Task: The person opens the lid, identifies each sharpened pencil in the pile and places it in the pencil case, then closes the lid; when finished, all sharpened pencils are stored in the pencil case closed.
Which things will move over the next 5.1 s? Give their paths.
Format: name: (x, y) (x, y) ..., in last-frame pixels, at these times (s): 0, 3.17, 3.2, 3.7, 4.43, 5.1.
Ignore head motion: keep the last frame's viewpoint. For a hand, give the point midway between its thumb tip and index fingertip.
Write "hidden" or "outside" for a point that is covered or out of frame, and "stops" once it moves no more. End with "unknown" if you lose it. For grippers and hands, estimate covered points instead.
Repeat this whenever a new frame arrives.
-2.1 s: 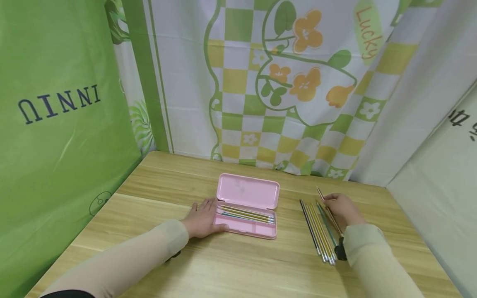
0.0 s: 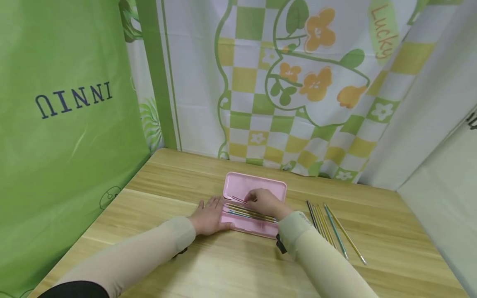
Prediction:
teal pencil: (336, 232) (336, 232) (336, 232) (331, 233) (320, 211) (281, 196)
right hand: (249, 203) (334, 225) (333, 225) (331, 225) (319, 205) (279, 191)

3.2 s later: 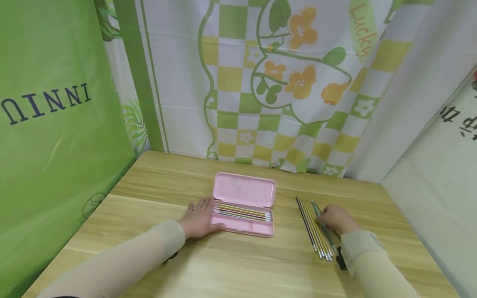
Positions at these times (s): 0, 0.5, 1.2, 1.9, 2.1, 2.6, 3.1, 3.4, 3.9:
teal pencil: (324, 228) (320, 227) (309, 207) (270, 194) (260, 195) (246, 205) (242, 210) (241, 213) (242, 215)
right hand: (321, 220) (319, 220) (307, 201) (268, 189) (258, 192) (244, 202) (241, 210) (243, 212) (246, 212)

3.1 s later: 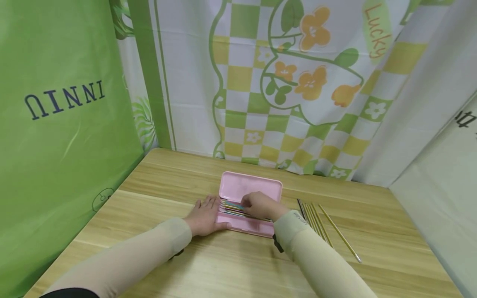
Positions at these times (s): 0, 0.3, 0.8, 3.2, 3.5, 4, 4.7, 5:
yellow pencil: hidden hidden hidden hidden (318, 207) (289, 197) (269, 201) (256, 198)

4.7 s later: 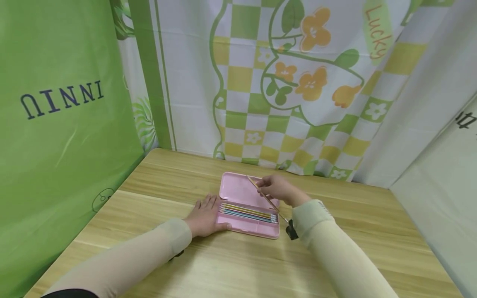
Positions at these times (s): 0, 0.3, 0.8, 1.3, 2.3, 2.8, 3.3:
yellow pencil: (269, 201) (256, 198) (248, 203) (247, 211) stops
right hand: (259, 189) (248, 190) (242, 199) (241, 207) (270, 184) (286, 185) unknown

